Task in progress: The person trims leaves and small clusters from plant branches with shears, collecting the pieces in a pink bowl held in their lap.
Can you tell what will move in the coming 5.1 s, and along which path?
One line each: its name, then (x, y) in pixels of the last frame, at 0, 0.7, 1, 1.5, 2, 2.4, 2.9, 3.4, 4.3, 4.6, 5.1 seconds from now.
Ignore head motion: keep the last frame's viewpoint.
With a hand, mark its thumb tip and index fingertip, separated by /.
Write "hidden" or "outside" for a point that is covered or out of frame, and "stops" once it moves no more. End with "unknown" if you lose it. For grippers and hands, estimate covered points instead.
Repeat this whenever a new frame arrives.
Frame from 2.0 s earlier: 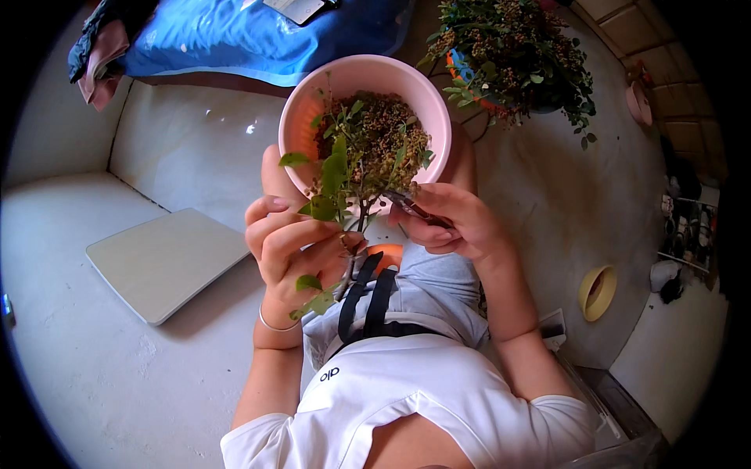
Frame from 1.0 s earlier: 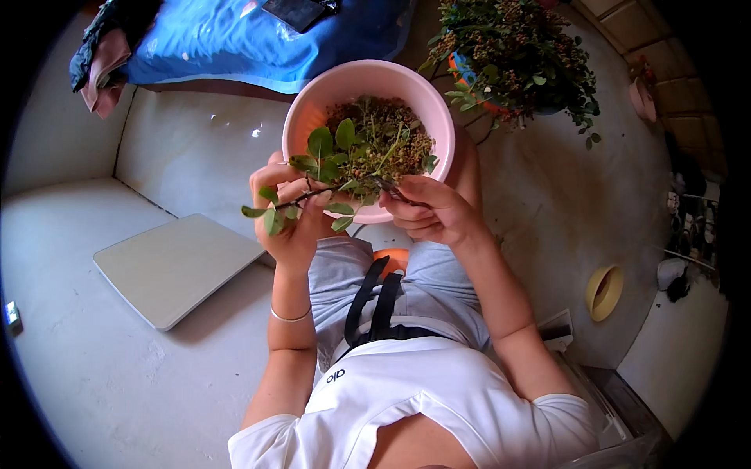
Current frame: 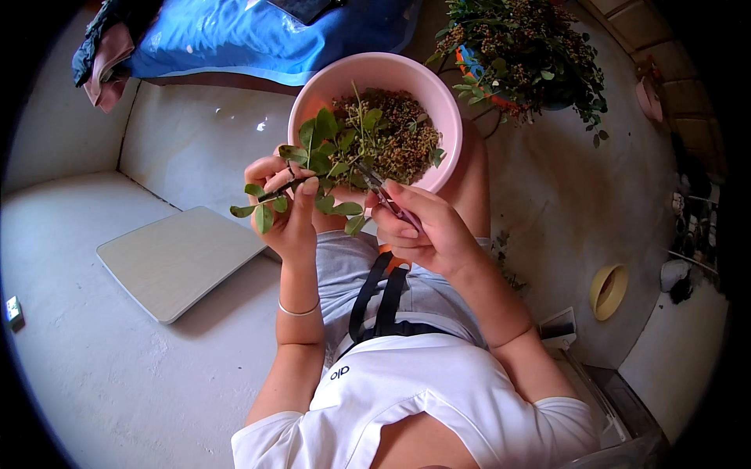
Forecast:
leafy thorny branch: (325, 174) (327, 176) (325, 167) (319, 150) (316, 164) (322, 190) (308, 171) (312, 180) (326, 203) (338, 210) (356, 217)
small pink shears: (388, 199) (387, 201) (392, 193) (417, 208) (421, 213) (426, 207) (439, 191) (413, 212) (404, 208) stops
left hand: (309, 178)/(298, 169) (312, 181)/(302, 170) (301, 172)/(298, 164) (280, 140)/(282, 140) (293, 167)/(288, 161) (316, 199)/(298, 182) (269, 169)/(270, 178) (279, 182)/(279, 180) (326, 212)/(308, 190) (351, 219)/(325, 199) (358, 229)/(341, 219)
right hand: (395, 179)/(369, 205) (392, 178)/(370, 204) (399, 174)/(373, 197) (429, 187)/(398, 205) (425, 196)/(406, 212) (426, 185)/(410, 196) (440, 178)/(419, 185) (418, 188)/(389, 207) (412, 190)/(385, 213) (409, 188)/(384, 209) (398, 188)/(382, 212)

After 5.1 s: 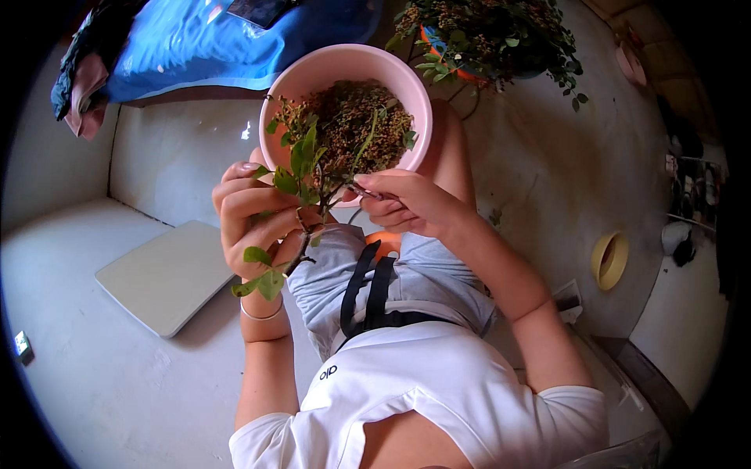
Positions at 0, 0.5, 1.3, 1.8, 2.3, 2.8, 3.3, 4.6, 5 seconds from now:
leafy thorny branch: (317, 205) (310, 175) (272, 148) (265, 151) (261, 173) (262, 184) (262, 185) (267, 153) (270, 152)
small pink shears: (371, 193) (361, 178) (407, 153) (396, 190) (363, 196) (365, 195) (366, 195) (378, 172) (369, 172)
left hand: (320, 217)/(302, 210) (304, 187)/(290, 176) (209, 153)/(214, 139) (196, 156)/(208, 140) (188, 176)/(197, 165) (195, 197)/(206, 179) (196, 200)/(212, 180) (199, 159)/(209, 141) (207, 153)/(218, 133)
right hand: (364, 173)/(351, 199) (361, 161)/(348, 182) (394, 151)/(407, 147) (403, 155)/(368, 198) (374, 186)/(361, 213) (381, 190)/(362, 215) (379, 189)/(363, 215) (369, 181)/(370, 168) (370, 183)/(373, 169)

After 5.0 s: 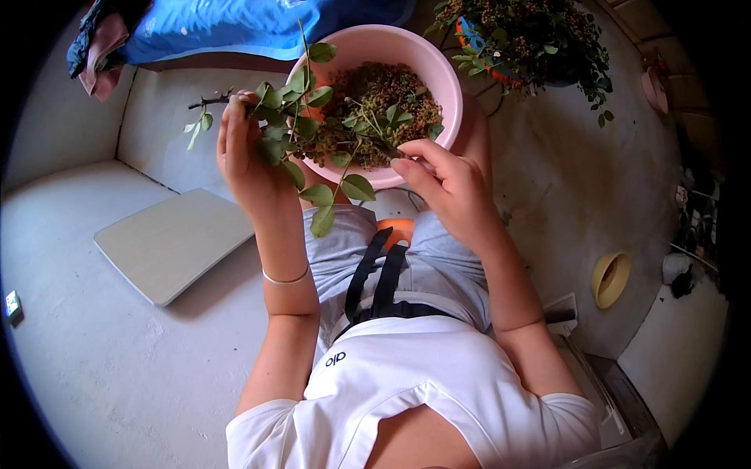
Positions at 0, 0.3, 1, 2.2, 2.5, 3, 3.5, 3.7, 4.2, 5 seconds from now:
leafy thorny branch: (299, 120) (299, 119) (298, 119) (304, 164) (309, 157) (315, 144) (315, 137) (315, 131) (312, 132) (308, 121)
small pink shears: (401, 155) (406, 162) (416, 154) (411, 158) (415, 151) (408, 156) (405, 156) (403, 148) (399, 156) (435, 145)
left hand: (231, 113)/(245, 94) (234, 113)/(247, 94) (233, 110)/(247, 93) (204, 180)/(214, 169) (204, 180)/(216, 161) (225, 146)/(231, 126) (225, 142)/(229, 124) (228, 138)/(235, 119) (228, 132)/(239, 113) (233, 123)/(241, 105)
right hand: (401, 166)/(405, 152) (407, 169)/(409, 156) (415, 160)/(416, 157) (421, 157)/(396, 175) (426, 154)/(401, 167) (423, 155)/(395, 174) (418, 143)/(393, 172) (416, 140)/(393, 165) (412, 144)/(393, 173) (436, 128)/(415, 140)

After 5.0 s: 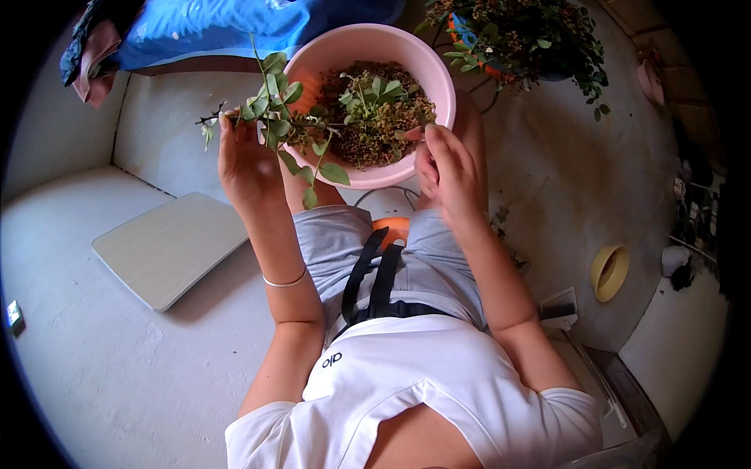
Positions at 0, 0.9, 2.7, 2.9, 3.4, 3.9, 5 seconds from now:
leafy thorny branch: (299, 123) (285, 141) (283, 151) (282, 152) (284, 152) (286, 143) (289, 145)
small pink shears: (427, 144) (400, 159) (401, 153) (399, 152) (400, 152) (406, 142) (397, 159)
left hand: (224, 127)/(231, 109) (191, 156)/(201, 138) (193, 167)/(200, 150) (192, 167)/(200, 149) (193, 165)/(200, 151) (197, 157)/(204, 137) (206, 147)/(215, 132)
right hand: (428, 127)/(407, 139) (405, 170)/(399, 156) (402, 158)/(404, 145) (400, 157)/(404, 145) (399, 160)/(403, 149) (419, 146)/(399, 152) (390, 166)/(395, 155)

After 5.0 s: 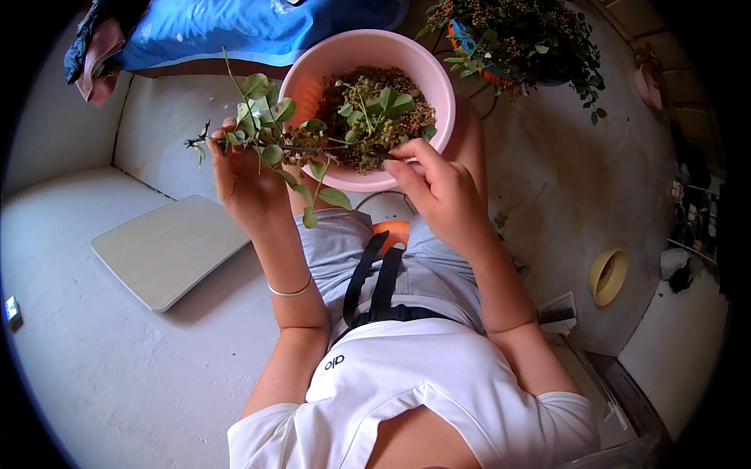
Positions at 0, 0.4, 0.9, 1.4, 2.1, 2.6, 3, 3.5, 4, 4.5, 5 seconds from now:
leafy thorny branch: (293, 147) (290, 146) (292, 151) (281, 160) (286, 206) (294, 203) (282, 179) (274, 167) (267, 184) (268, 173) (280, 160)
small pink shears: (399, 161) (401, 164) (415, 159) (438, 156) (455, 144) (439, 93) (450, 104) (415, 174) (328, 166) (327, 145) (330, 127)
left hand: (212, 147)/(221, 132) (204, 150)/(214, 135) (200, 156)/(212, 144) (199, 164)/(208, 152) (205, 233)/(226, 226) (200, 212)/(216, 208) (201, 191)/(214, 176) (191, 160)/(205, 144) (180, 191)/(193, 178) (178, 183)/(199, 158) (229, 173)/(240, 158)
right hand: (392, 168)/(397, 157) (401, 171)/(395, 169) (427, 142)/(394, 156) (445, 140)/(417, 148) (435, 146)/(438, 124) (424, 92)/(436, 76) (437, 111)/(445, 96) (403, 182)/(395, 156) (344, 158)/(363, 162) (335, 143)/(349, 141) (339, 121)/(348, 119)

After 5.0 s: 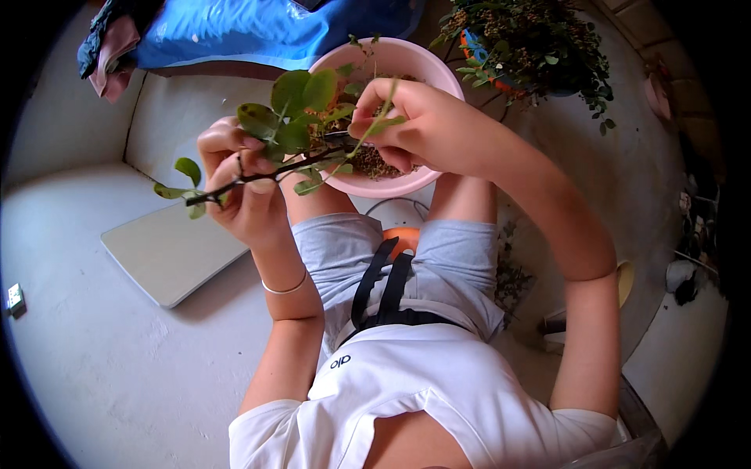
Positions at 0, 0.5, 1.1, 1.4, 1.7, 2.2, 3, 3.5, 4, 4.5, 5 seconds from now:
leafy thorny branch: (298, 164) (314, 150) (312, 117) (315, 107) (316, 108) (315, 112) (311, 103) (312, 139) (322, 140) (327, 133) (312, 145)
small pink shears: (346, 134) (366, 132) (405, 107) (419, 154) (399, 141) (401, 142) (473, 139) (423, 157) (435, 155) (424, 142) (443, 152)
left hand: (249, 174)/(258, 161) (282, 160)/(288, 144) (242, 110)/(255, 94) (266, 95)/(278, 83) (279, 97)/(287, 103) (279, 99)/(288, 105) (241, 113)/(246, 90) (208, 135)/(214, 118) (210, 144)/(219, 123) (220, 143)/(228, 123) (208, 145)/(214, 124)
right hand: (355, 128)/(363, 126) (375, 125)/(381, 127) (425, 113)/(421, 102) (410, 165)/(421, 147) (384, 145)/(405, 132) (385, 145)/(405, 131) (486, 145)/(472, 134) (432, 164)/(415, 158) (447, 144)/(414, 144) (443, 139)/(404, 146) (459, 155)/(434, 149)

